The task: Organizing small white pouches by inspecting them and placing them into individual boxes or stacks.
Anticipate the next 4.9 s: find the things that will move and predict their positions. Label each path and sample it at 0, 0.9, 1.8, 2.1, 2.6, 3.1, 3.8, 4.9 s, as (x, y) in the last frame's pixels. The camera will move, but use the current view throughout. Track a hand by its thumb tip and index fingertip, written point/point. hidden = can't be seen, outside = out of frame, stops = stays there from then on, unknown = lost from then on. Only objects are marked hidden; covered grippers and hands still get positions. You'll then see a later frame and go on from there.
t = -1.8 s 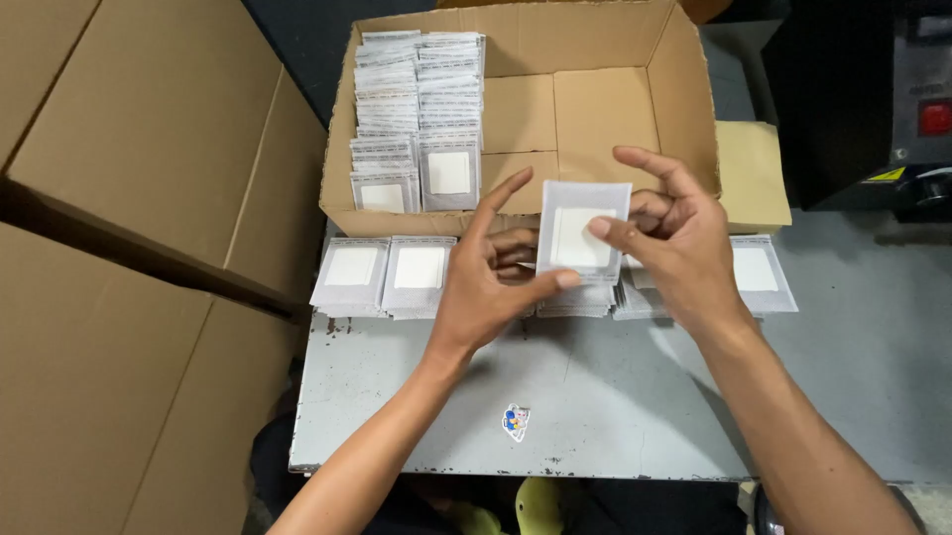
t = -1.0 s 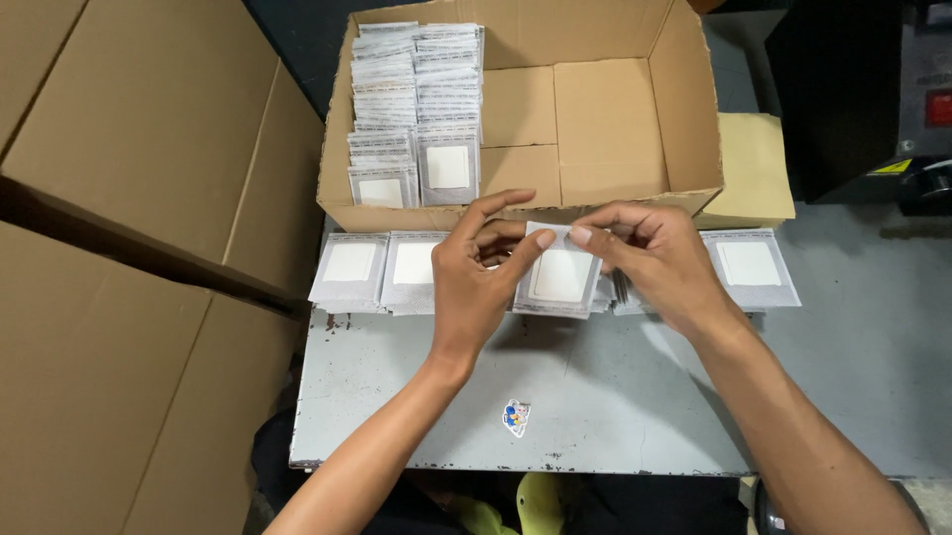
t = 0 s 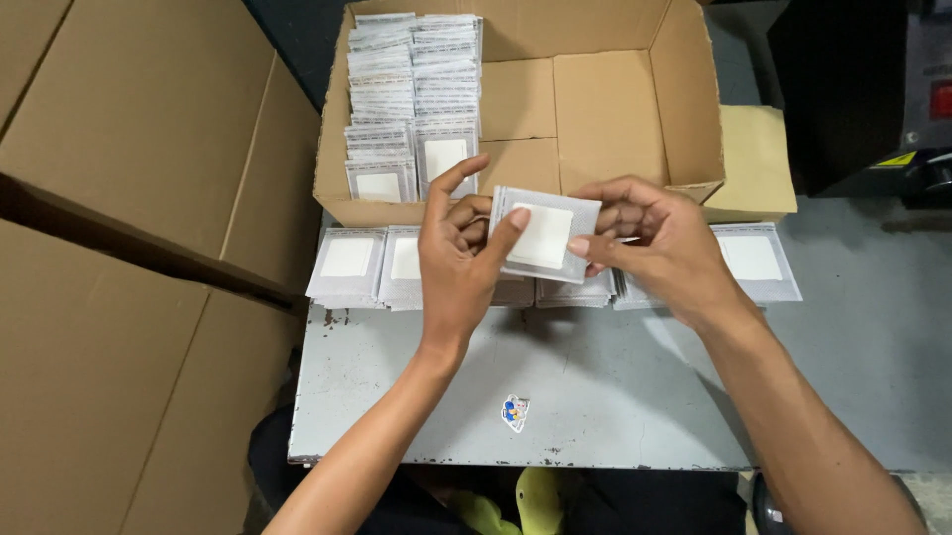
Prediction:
small white pouch: (543, 235) (563, 202) (558, 199) (539, 216) (444, 270) (388, 284) (380, 287) (412, 263)
left hand: (522, 216)/(478, 162) (554, 241)/(468, 144) (536, 234)/(494, 179) (503, 236)/(476, 201) (301, 284)/(284, 267) (340, 313)/(340, 294) (338, 303)/(341, 283) (407, 164)/(424, 147)
right hand: (575, 249)/(579, 200) (580, 230)/(593, 170) (589, 222)/(612, 177) (564, 236)/(580, 214) (465, 287)/(471, 259) (408, 295)/(410, 263) (393, 326)/(381, 306) (451, 181)/(478, 187)

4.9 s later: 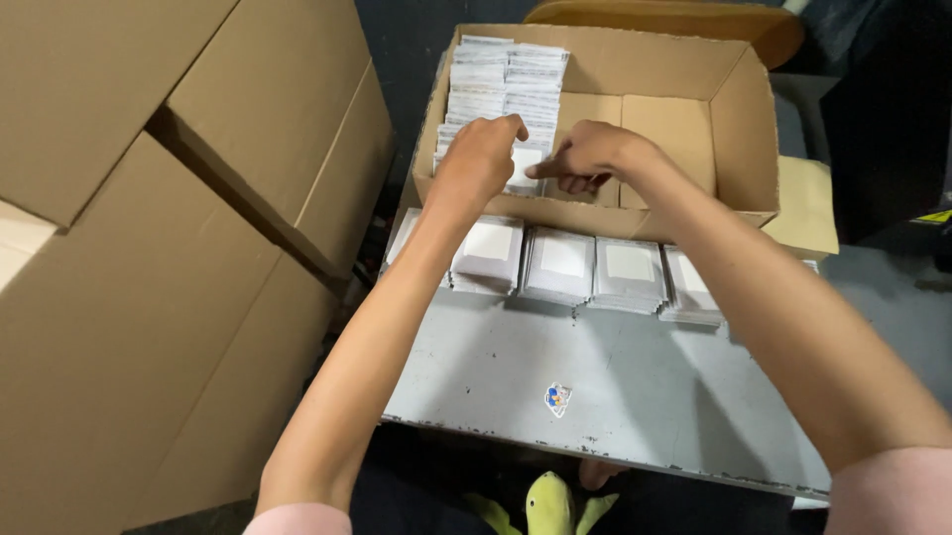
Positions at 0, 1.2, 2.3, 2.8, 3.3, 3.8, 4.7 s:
small white pouch: (524, 166) (637, 191) (639, 267) (639, 240) (630, 238) (626, 238) (650, 226)
left hand: (500, 154)/(516, 143) (647, 182)/(623, 183) (639, 224)/(640, 223) (650, 235)/(631, 210) (637, 221)/(615, 231) (633, 218)/(616, 234) (658, 248)/(637, 250)
right hand: (534, 175)/(556, 185) (669, 165)/(671, 170) (670, 208)/(665, 212) (665, 215)/(671, 212) (636, 254)/(647, 245) (667, 216)/(659, 233) (683, 200)/(686, 216)

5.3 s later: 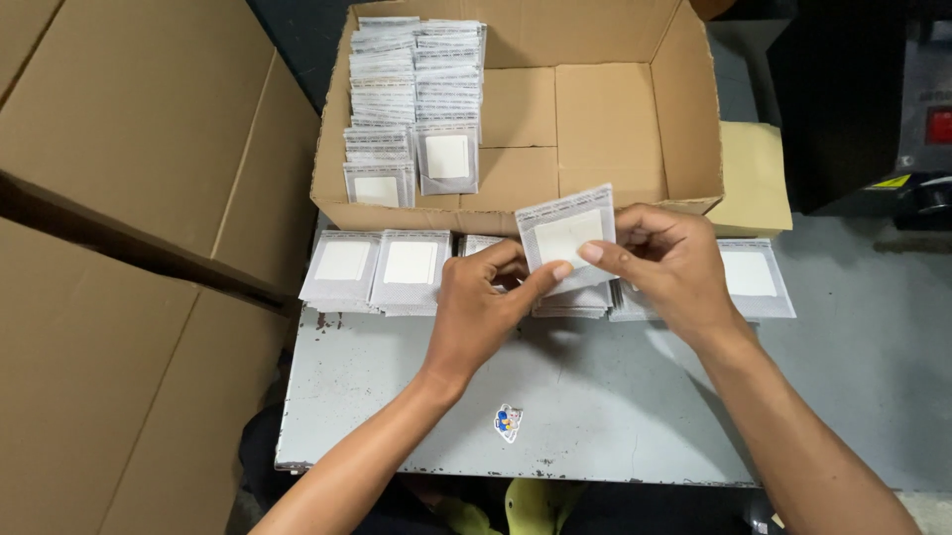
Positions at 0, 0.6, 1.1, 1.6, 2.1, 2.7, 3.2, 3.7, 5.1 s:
small white pouch: (568, 239) (567, 244) (547, 229) (545, 222) (582, 277) (561, 256) (540, 249) (556, 227) (550, 254)
left hand: (562, 269)/(542, 283) (550, 250)/(538, 252) (524, 229)/(519, 235) (524, 235)/(511, 230) (559, 269)/(527, 194) (553, 265)/(507, 180) (547, 259)/(495, 184) (530, 240)/(492, 185) (526, 259)/(517, 241)
right hand: (578, 249)/(585, 244) (543, 285)/(554, 256) (562, 273)/(547, 239) (569, 249)/(580, 237) (584, 259)/(594, 250) (586, 259)/(602, 191) (583, 236)/(565, 223) (582, 232)/(581, 235) (577, 240)/(575, 230)

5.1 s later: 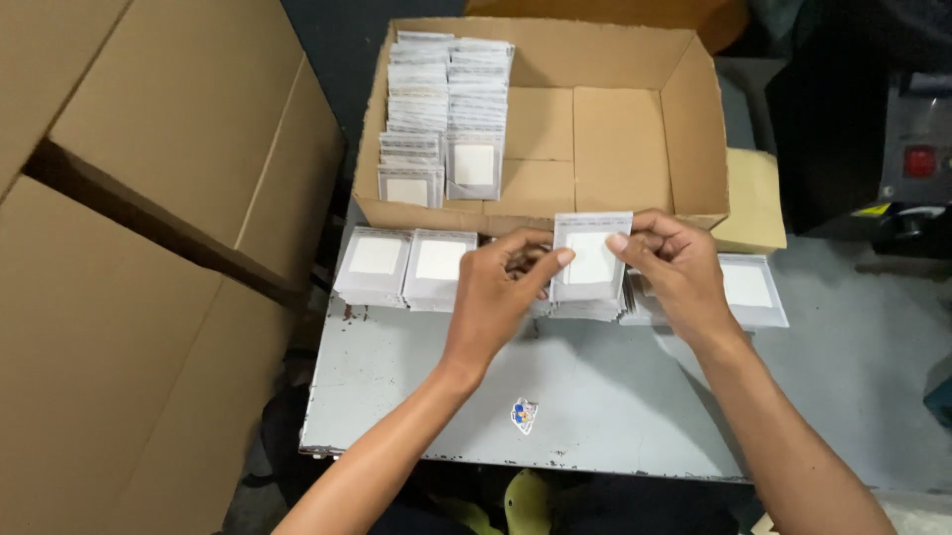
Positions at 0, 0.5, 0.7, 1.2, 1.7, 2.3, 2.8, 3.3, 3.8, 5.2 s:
small white pouch: (591, 256) (580, 251) (602, 240) (597, 311) (589, 322) (399, 276) (369, 256) stops
small white pouch: (474, 165) (474, 165) (474, 165) (474, 165) (474, 165) (474, 165) (474, 165) (474, 165) (474, 165) (506, 143)
left hand: (570, 258)/(560, 243) (527, 243)/(524, 241) (462, 243)/(464, 222) (410, 311)/(408, 279) (435, 307)/(421, 272) (336, 316)/(322, 285) (297, 292)/(297, 276) (281, 287)/(290, 262) (253, 275)/(270, 249) (431, 149)/(453, 133)
right hand: (611, 245)/(608, 236) (587, 244)/(619, 200) (604, 233)/(636, 204) (611, 305)/(632, 280) (607, 314)/(623, 297) (392, 274)/(396, 255) (378, 257)/(375, 244) (350, 301)/(344, 276) (374, 277)/(362, 255) (512, 145)/(531, 147)

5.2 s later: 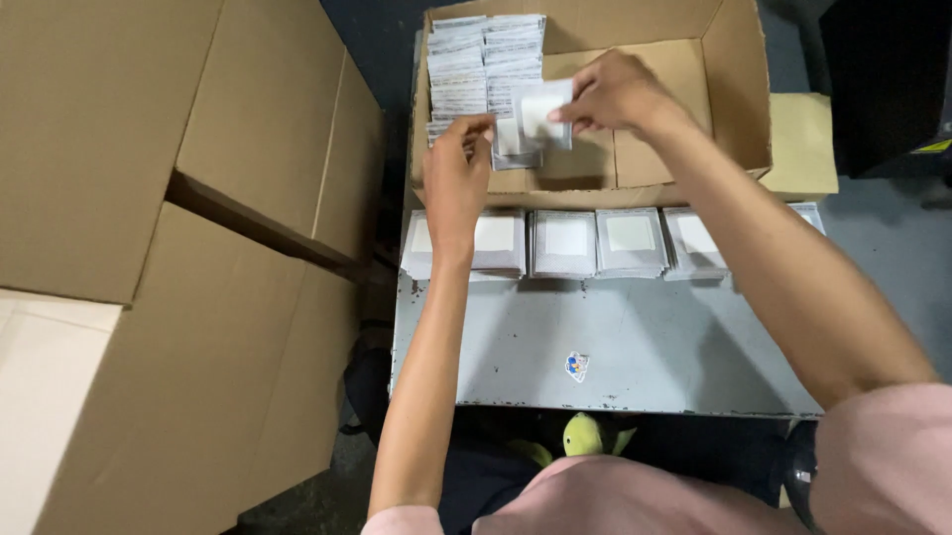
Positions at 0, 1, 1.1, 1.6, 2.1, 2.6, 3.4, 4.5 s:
small white pouch: (543, 114) (653, 179) (642, 182) (625, 190) (609, 182) (631, 154) (627, 146) (637, 156)
left hand: (477, 138)/(495, 120) (643, 150)/(637, 170) (619, 149)/(623, 175) (592, 158)/(604, 187) (577, 160)/(584, 192) (654, 182)/(611, 151) (619, 159)/(617, 177) (609, 157)/(608, 190)
right hand: (549, 122)/(567, 121) (659, 157)/(662, 157) (665, 143)/(653, 153) (660, 148)/(642, 172) (619, 174)/(629, 199) (644, 148)/(638, 182) (652, 158)/(652, 188) (679, 148)/(657, 185)

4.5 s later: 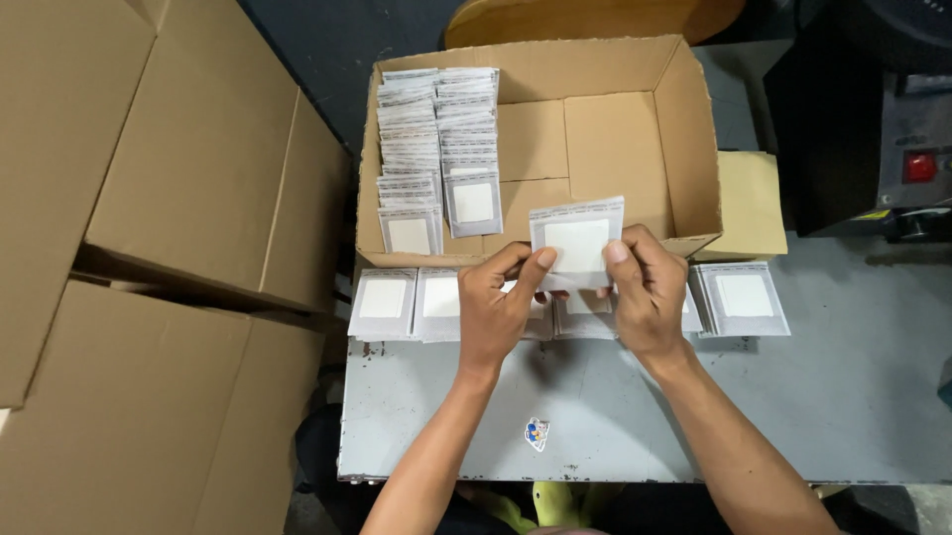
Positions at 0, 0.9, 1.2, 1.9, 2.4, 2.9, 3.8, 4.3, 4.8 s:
small white pouch: (576, 245) (554, 283) (574, 301) (554, 275) (570, 247) (567, 232) (572, 235) (569, 229) (562, 227)
left hand: (546, 248)/(548, 278) (537, 244)/(545, 255) (563, 250)/(561, 229) (530, 242)/(531, 248) (550, 260)/(534, 235) (552, 252)/(542, 239) (573, 276)/(552, 254) (552, 246)/(536, 260) (551, 250)/(537, 251)
right hand: (617, 239)/(599, 271) (589, 261)/(574, 225) (583, 267)/(570, 261) (595, 243)/(592, 249) (603, 237)/(607, 239) (582, 252)/(592, 238) (576, 253)/(591, 248) (558, 267)/(578, 238) (559, 264)/(569, 232)

